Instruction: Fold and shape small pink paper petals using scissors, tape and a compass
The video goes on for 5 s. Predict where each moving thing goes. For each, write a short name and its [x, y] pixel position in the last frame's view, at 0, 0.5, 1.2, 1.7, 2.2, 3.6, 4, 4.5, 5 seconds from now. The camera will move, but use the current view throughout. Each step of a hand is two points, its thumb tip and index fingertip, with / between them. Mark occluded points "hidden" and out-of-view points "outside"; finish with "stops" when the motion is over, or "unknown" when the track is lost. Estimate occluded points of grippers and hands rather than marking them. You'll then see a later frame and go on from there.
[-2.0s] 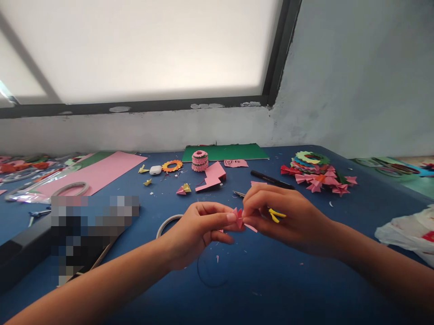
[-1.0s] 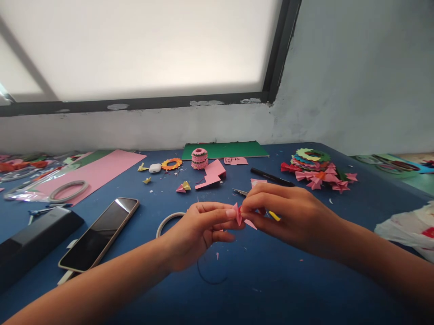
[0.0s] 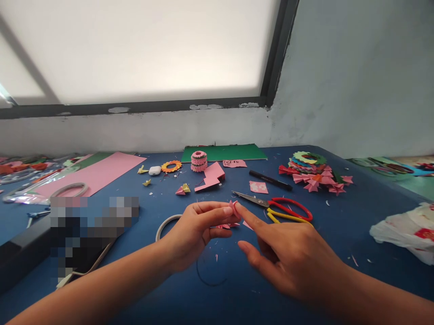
small folded pink paper petal: [235, 209] [235, 209] [235, 211] [237, 212] [238, 214] [244, 243] [245, 246] [247, 255] [244, 234]
left hand: [236, 209]/[240, 211] [235, 209]/[239, 210] [236, 212]/[239, 211] [238, 210]/[240, 217] [241, 216]/[240, 220] [249, 243]/[245, 242] [250, 252]/[252, 245] [253, 258]/[254, 251] [255, 247]/[252, 252]
right hand: [248, 242]/[235, 208] [249, 240]/[231, 208] [250, 256]/[228, 209] [260, 218]/[250, 217] [240, 227]/[237, 229] [244, 249]/[241, 245] [249, 250]/[242, 248] [255, 256]/[255, 265] [245, 225]/[247, 216]

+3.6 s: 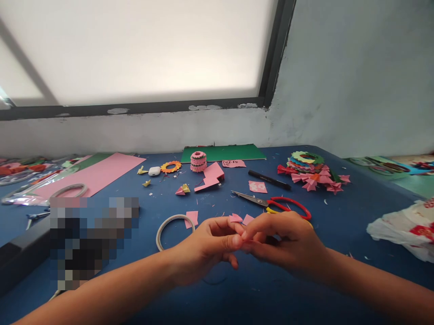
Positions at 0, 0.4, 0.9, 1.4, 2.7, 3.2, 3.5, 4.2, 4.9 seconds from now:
small folded pink paper petal: [244, 242] [245, 245] [247, 254] [243, 233] [241, 220] [235, 215] stops
left hand: [249, 241]/[245, 241] [249, 250]/[251, 244] [253, 255]/[253, 250] [254, 246]/[252, 251] [241, 221]/[242, 220] [237, 219]/[236, 211] [237, 222]/[237, 215] [237, 222]/[240, 214] [236, 219]/[239, 211]
right hand: [244, 247]/[241, 244] [248, 248]/[242, 246] [255, 254]/[254, 262] [245, 224]/[246, 215] [250, 219]/[252, 220] [254, 233]/[239, 231] [252, 231]/[235, 225] [250, 240]/[232, 221] [248, 253]/[230, 213]

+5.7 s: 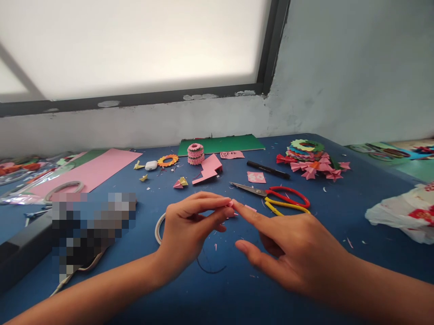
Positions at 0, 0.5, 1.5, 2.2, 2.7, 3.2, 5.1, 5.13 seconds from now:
small folded pink paper petal: [231, 204] [238, 215] [230, 218] [230, 221] [233, 225] [239, 235] [233, 254] [232, 258]
left hand: [233, 209]/[235, 203] [240, 220]/[242, 215] [234, 218]/[234, 217] [234, 223]/[236, 221] [237, 229]/[237, 225] [242, 242]/[244, 238] [117, 241]/[119, 238] [110, 221]/[110, 221]
right hand: [243, 239]/[232, 205] [245, 217]/[241, 221] [230, 214]/[233, 223] [228, 221]/[232, 228] [231, 225]/[231, 230] [241, 239]/[239, 242] [231, 257]/[239, 265] [231, 257]/[239, 265]

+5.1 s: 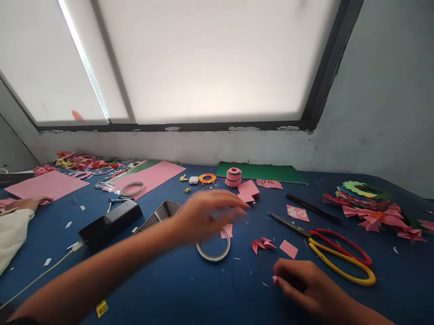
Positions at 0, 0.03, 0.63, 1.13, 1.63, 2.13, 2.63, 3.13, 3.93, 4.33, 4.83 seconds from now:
small folded pink paper petal: [275, 280] [274, 283] [267, 275] [267, 275] [267, 275] [267, 275] [268, 272] [286, 268] [301, 276] [302, 279] [307, 287]
blue and silver drawing compass: [119, 200] [119, 200] [121, 198] [102, 159] [253, 237] [267, 238] [310, 217] [363, 253] [427, 287] outside outside
left hand: [170, 233]/[169, 231] [169, 215]/[166, 215] [128, 197]/[127, 194] [120, 160]/[99, 166] [262, 231]/[255, 241] [270, 225]/[266, 237] [270, 280]/[271, 266] [290, 272]/[285, 267] [304, 283]/[304, 268] [306, 281]/[303, 274] [313, 292]/[305, 283]
right hand: [274, 281]/[281, 294] [274, 281]/[281, 294] [266, 266]/[265, 269] [268, 260]/[269, 269] [277, 267]/[264, 258] [285, 243]/[274, 227] [299, 231]/[294, 249] [315, 260]/[304, 272] [350, 301]/[331, 285] [345, 314]/[331, 287] outside/[339, 295]

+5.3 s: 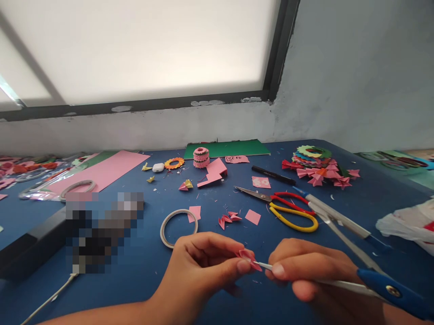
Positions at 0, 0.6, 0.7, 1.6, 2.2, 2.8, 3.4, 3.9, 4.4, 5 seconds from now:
small folded pink paper petal: [250, 260] [251, 264] [250, 264] [237, 242] [251, 260] [245, 252] [246, 250] [247, 248] [247, 250] [244, 249]
blue and silver drawing compass: [377, 281] [369, 288] [368, 289] [373, 278] [369, 294] [384, 297] [375, 324] [348, 255] [365, 277] [366, 280]
left hand: [251, 260]/[248, 255] [258, 271]/[251, 261] [258, 268]/[251, 258] [232, 251]/[247, 246] [252, 263]/[251, 254] [247, 255]/[245, 242] [251, 252]/[248, 246] [252, 251]/[247, 242] [251, 250]/[249, 244] [248, 250]/[246, 239]
right hand: [294, 304]/[273, 276] [291, 304]/[270, 279] [287, 305]/[267, 279] [299, 293]/[277, 274] [295, 294]/[265, 276] [303, 292]/[273, 274] [282, 296]/[263, 276] [282, 263]/[267, 260] [284, 276]/[268, 265] [282, 278]/[268, 267]

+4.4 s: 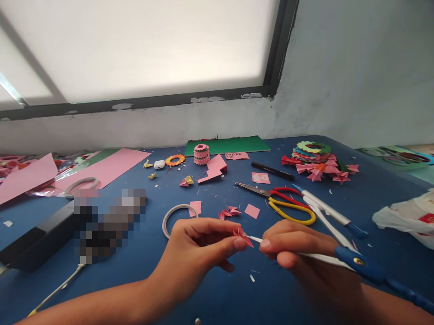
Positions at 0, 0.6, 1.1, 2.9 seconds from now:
blue and silver drawing compass: [350, 257] [350, 260] [358, 273] [365, 290]
right hand: [277, 260]/[263, 249] [276, 262]/[262, 252] [285, 266]/[262, 255] [283, 270]/[260, 261]

